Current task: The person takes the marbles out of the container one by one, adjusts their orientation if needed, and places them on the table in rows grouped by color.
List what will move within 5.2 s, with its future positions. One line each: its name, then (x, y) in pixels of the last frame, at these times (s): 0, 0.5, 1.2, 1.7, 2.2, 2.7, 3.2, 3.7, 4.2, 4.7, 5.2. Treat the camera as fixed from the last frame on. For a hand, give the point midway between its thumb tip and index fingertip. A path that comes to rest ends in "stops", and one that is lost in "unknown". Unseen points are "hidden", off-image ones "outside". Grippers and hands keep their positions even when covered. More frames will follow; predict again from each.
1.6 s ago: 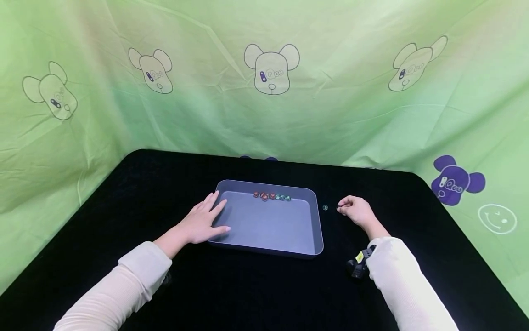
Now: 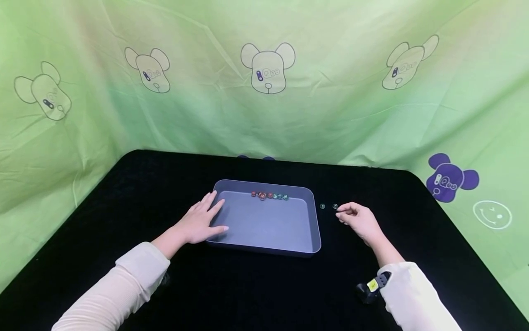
right hand: (352, 213) (341, 212) (327, 208) (317, 204) (310, 201) (306, 199) (301, 197) (300, 195) (300, 195) stops

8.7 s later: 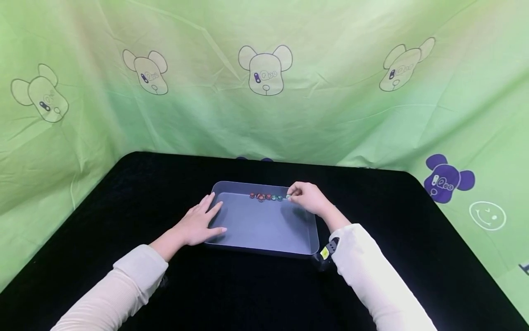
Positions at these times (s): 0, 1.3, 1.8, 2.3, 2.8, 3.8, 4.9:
light green glass marble: (288, 197) (310, 199) (322, 202) (333, 204) (343, 207) (351, 211) (348, 209)
right hand: (302, 197) (324, 200) (335, 203) (346, 205) (356, 208) (365, 211) (362, 209)

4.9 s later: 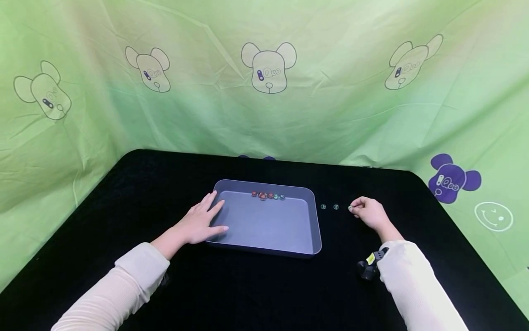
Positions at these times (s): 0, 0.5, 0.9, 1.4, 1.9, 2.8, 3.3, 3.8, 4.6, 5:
right hand: (365, 208) (363, 208) (364, 208) (370, 210) (366, 212) (342, 211) (329, 207) (320, 202) (307, 198) (303, 194)

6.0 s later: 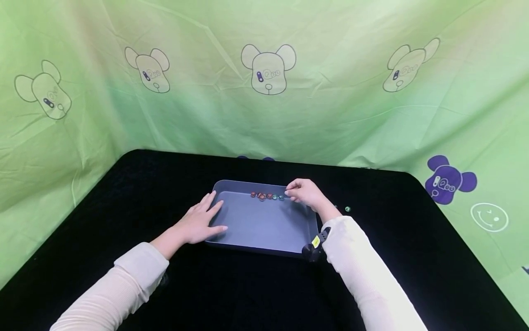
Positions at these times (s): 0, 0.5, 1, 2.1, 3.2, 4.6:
dark green glass marble: (281, 197) (281, 197) (281, 197) (282, 200) (283, 195) (300, 197)
right hand: (300, 191) (299, 194) (295, 197) (298, 202) (298, 196) (313, 197)

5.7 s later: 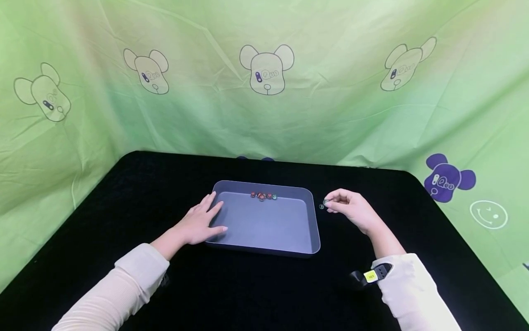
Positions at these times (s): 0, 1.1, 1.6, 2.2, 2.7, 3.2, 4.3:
dark green glass marble: (325, 202) (354, 209) (362, 209) (366, 209) (367, 209) (368, 211) (363, 210)
right hand: (340, 203) (367, 209) (376, 208) (378, 208) (378, 209) (381, 210) (376, 209)

